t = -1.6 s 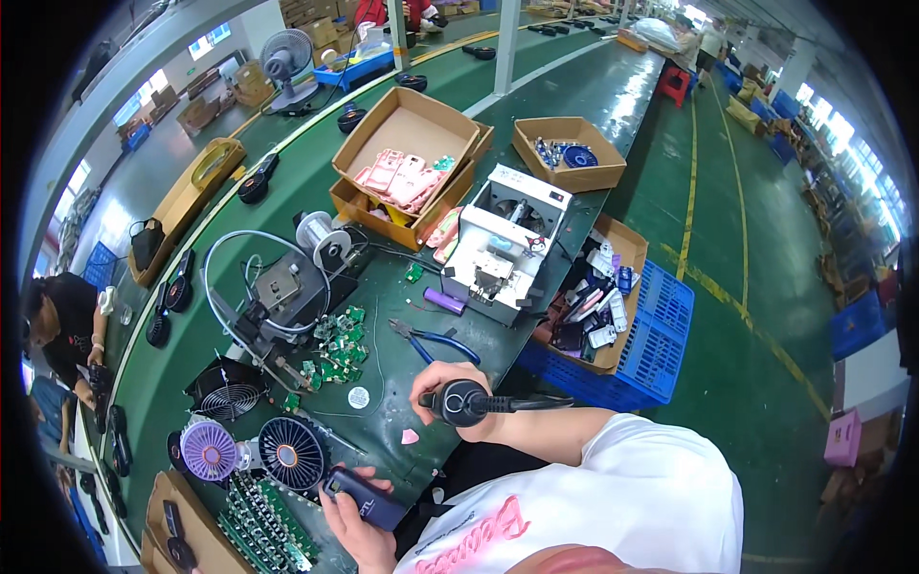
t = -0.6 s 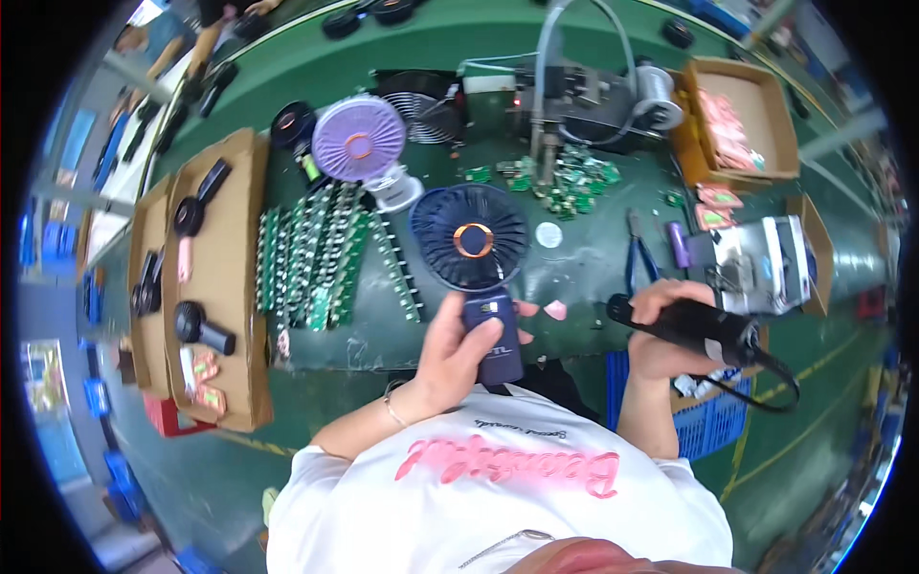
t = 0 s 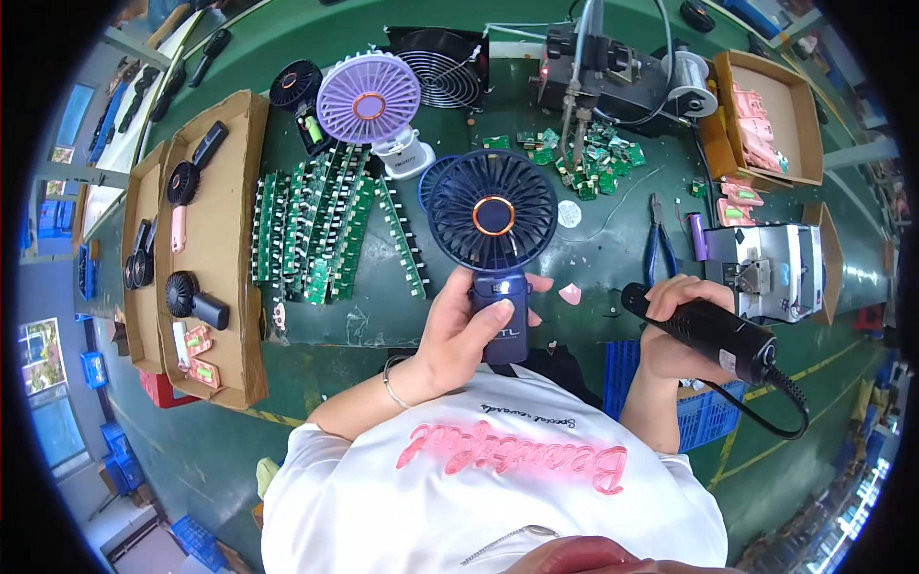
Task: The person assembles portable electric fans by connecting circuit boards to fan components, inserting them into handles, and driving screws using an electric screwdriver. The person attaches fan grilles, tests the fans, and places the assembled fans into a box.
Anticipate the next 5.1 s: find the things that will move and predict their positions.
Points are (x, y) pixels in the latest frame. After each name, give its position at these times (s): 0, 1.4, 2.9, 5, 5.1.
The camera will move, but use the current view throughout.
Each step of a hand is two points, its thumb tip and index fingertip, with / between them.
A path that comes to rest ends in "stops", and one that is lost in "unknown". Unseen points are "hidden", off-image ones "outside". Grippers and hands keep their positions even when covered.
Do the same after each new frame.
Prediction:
navy handheld fan: (497, 258) (474, 255) (483, 255) (520, 291) (518, 290)
left hand: (509, 300)/(511, 264) (462, 296)/(503, 243) (507, 326)/(471, 260) (498, 333)/(552, 304) (491, 324)/(550, 300)
right hand: (747, 388)/(690, 291) (748, 398)/(706, 293) (745, 393)/(699, 297) (754, 397)/(710, 288) (754, 397)/(710, 288)

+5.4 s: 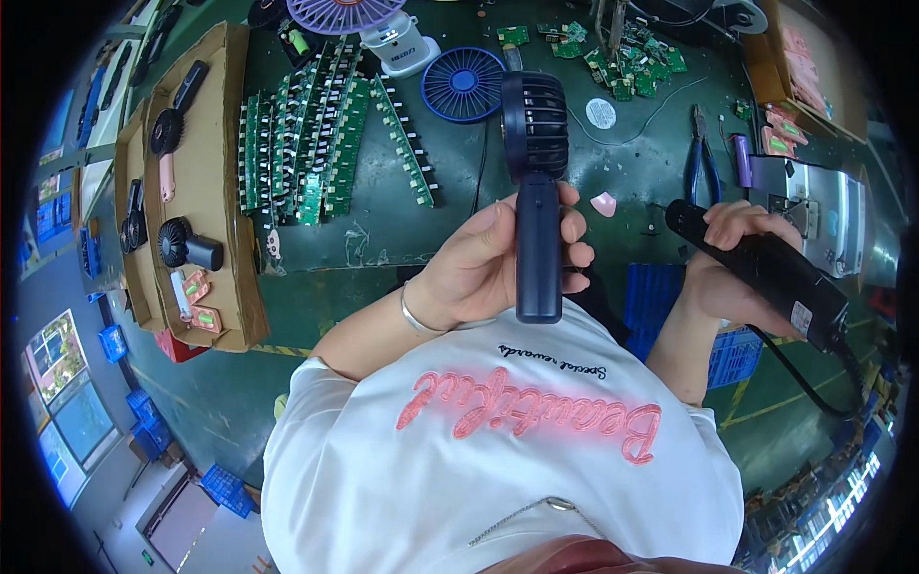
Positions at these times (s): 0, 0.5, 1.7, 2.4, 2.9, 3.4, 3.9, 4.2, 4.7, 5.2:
navy handheld fan: (537, 187) (543, 209) (539, 216) (577, 220) (569, 205) (150, 121) (148, 40) stops
black electric screwdriver: (764, 268) (764, 276) (761, 273) (764, 275) (766, 271) (775, 292) (769, 278) (763, 285) (757, 229) (773, 236)
navy handheld fan: (175, 110) (175, 110) (175, 110) (175, 110) (175, 110) (175, 110) (175, 110) (176, 117) (167, 92) (371, 61)
dark round fan grille with copper ring: (165, 131) (165, 131) (165, 131) (165, 131) (165, 131) (165, 131) (165, 131) (162, 139) (146, 80) outside
left hand: (494, 203)/(572, 190) (503, 263)/(578, 214) (536, 303)/(598, 219) (577, 268)/(600, 240) (575, 267)/(593, 217) (205, 118)/(229, 91) (205, 45)/(177, 59) (192, 80)/(180, 98) (190, 97)/(172, 97) (414, 133)/(424, 64)
right hand: (799, 360)/(766, 219) (798, 361)/(769, 230) (799, 363)/(767, 232) (796, 364)/(765, 232) (797, 360)/(765, 227) (804, 336)/(766, 227) (808, 315)/(764, 218) (800, 328)/(757, 226) (811, 278)/(743, 178) (805, 295)/(732, 180)

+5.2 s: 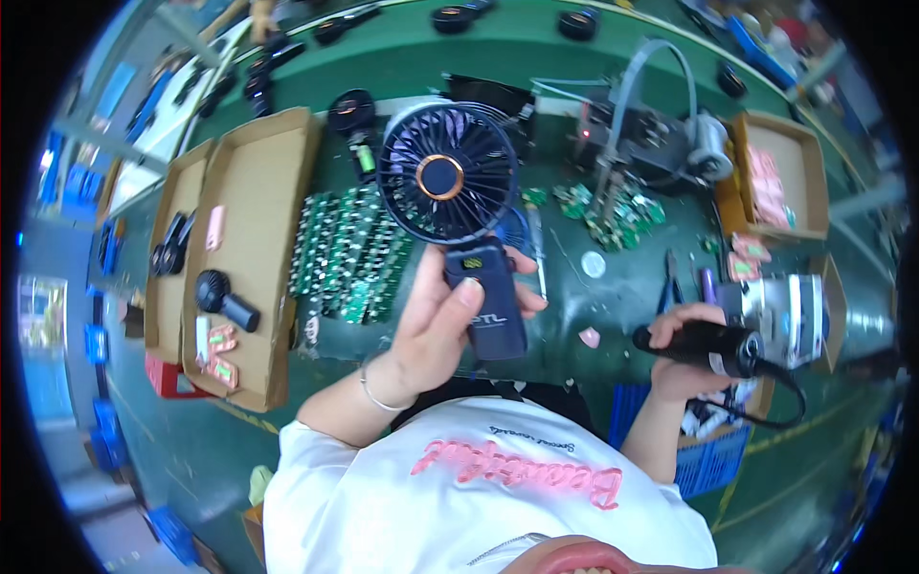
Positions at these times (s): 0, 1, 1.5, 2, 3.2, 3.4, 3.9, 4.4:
black electric screwdriver: (704, 346) (732, 357) (690, 290) stops
navy handheld fan: (462, 230) (555, 318) (562, 324) (591, 335) (557, 347) (562, 345) (560, 342) (557, 350)
dark round fan grille with copper ring: (441, 175) (568, 285) (579, 294) (629, 307) (591, 372) (591, 368) (588, 362) (588, 372)
left hand: (477, 281)/(483, 228) (549, 356)/(560, 321) (556, 363)/(561, 326) (560, 373)/(567, 333) (564, 362)/(520, 359) (540, 342)/(528, 356) (562, 360)/(542, 345) (540, 348)/(536, 347)
right hand: (744, 383)/(687, 310) (726, 336)/(733, 331) (693, 320)/(684, 301) (594, 347)/(654, 302) (572, 378)/(595, 345) stops

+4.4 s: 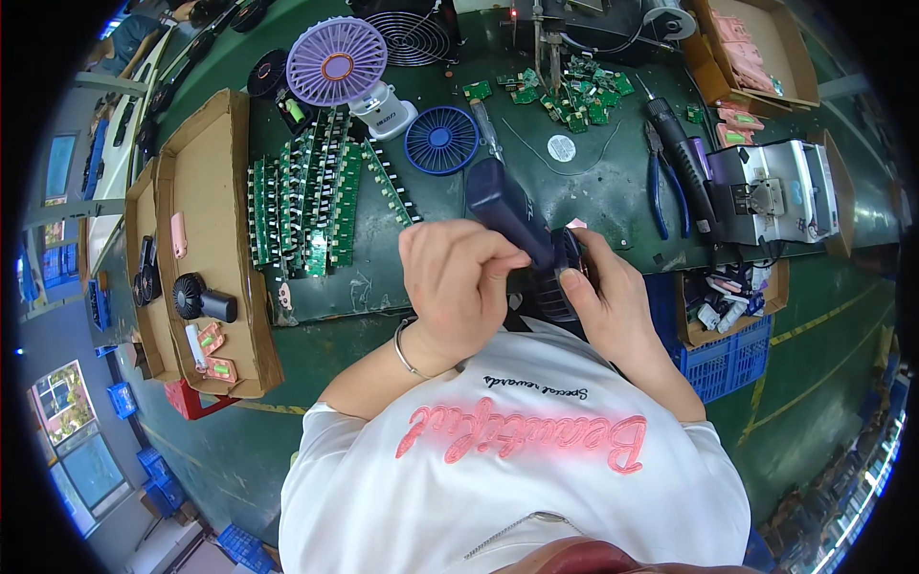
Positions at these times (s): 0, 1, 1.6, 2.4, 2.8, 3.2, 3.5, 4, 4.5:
navy handheld fan: (534, 244) (495, 235) (491, 232) (495, 229) (500, 271) (561, 245) (530, 211) (517, 200) (502, 195)
dark round fan grille with copper ring: (572, 261) (547, 239) (543, 232) (551, 261) (604, 177) stops
left hand: (511, 244)/(502, 244) (488, 267)/(479, 186) (517, 295)/(515, 184) (503, 245)/(542, 228) (563, 318)/(493, 173) (527, 255)/(556, 266) (521, 259)/(528, 229) (520, 250)/(522, 220) (514, 251)/(507, 210)
right hand: (560, 273)/(579, 237) (525, 267)/(564, 199) (528, 266)/(575, 185) (531, 282)/(558, 213) (616, 203)/(615, 168) (634, 193)/(604, 182) (641, 178)/(650, 159) (636, 178)/(641, 162) (634, 180)/(641, 164)

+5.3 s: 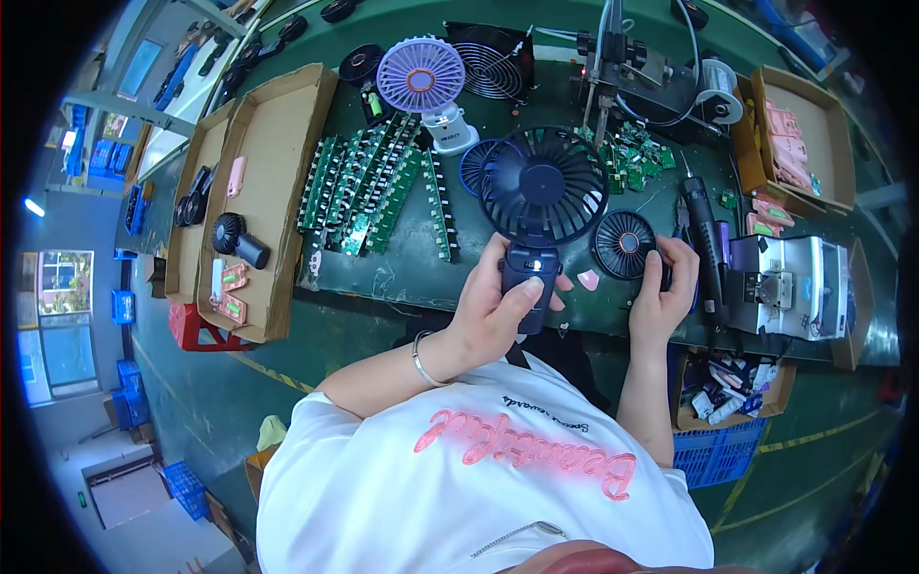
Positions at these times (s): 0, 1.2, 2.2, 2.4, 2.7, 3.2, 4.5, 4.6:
navy handheld fan: (538, 227) (489, 233) stops
cardboard box of fan grilles and blades: hidden (277, 508) hidden hidden hidden (311, 399) (297, 428) (294, 432)
left hand: (537, 280)/(537, 244) (439, 316)/(412, 278) (301, 429)/(293, 420) (299, 448)/(291, 441) (296, 463)/(290, 458) (282, 475)/(280, 474) (260, 442)/(252, 434) (259, 439)/(254, 432)
right hand: (653, 254)/(661, 240) (661, 252)/(663, 239) (427, 359)/(424, 353) (417, 367)/(415, 362) (402, 388)/(401, 386) (402, 388)/(404, 387) (329, 430)/(314, 429) (325, 431)/(311, 426)

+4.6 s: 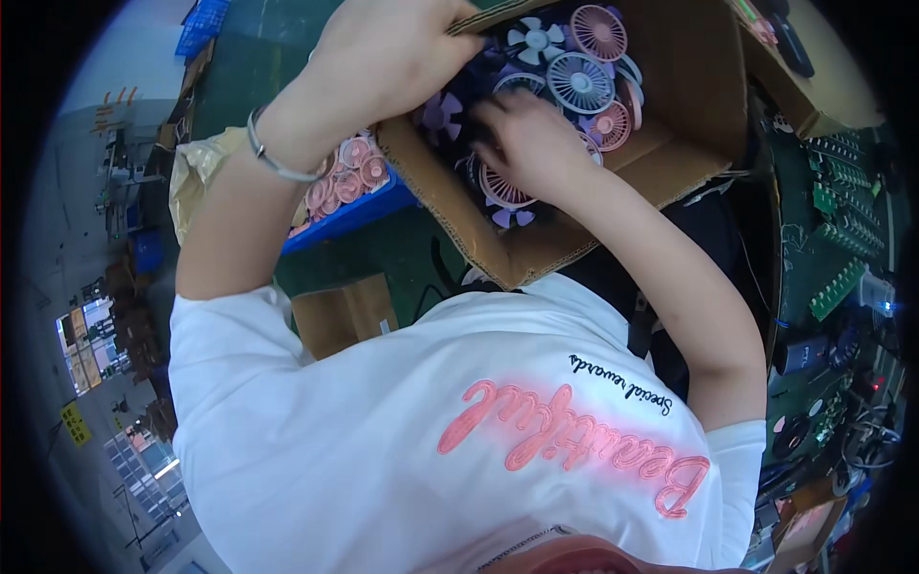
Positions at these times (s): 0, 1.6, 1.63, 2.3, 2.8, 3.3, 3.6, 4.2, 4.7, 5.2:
navy handheld fan: (818, 350) (818, 350) (818, 350) (818, 350) (818, 350) (818, 350) (818, 350) (830, 343) (826, 326) (834, 275)
cardboard box of fan grilles and blades: (563, 126) (567, 138) (565, 135) (527, 132) (339, 116) (342, 154) hidden hidden hidden hidden
dark round fan grille: hidden (641, 132) (640, 135) (622, 114) (637, 109) (701, 204) (702, 280) (772, 448) (789, 449) (782, 456)
left hand: (476, 44)/(469, 25) (501, 51)/(504, 32) (501, 50)/(505, 30) (426, 45)/(411, 36) (255, 165)/(260, 163) (326, 140)/(310, 143) (709, 182)/(719, 243) (791, 355)/(803, 339) (799, 329)/(846, 309) (815, 332)/(821, 244)
right hand: (494, 143)/(489, 116) (670, 135)/(671, 126) (666, 140)/(666, 128) (645, 114)/(655, 99) (661, 114)/(660, 113) (730, 233)/(734, 227) (723, 303)/(742, 292) (766, 465)/(766, 469) (783, 464)/(781, 475) (750, 396)/(771, 409)

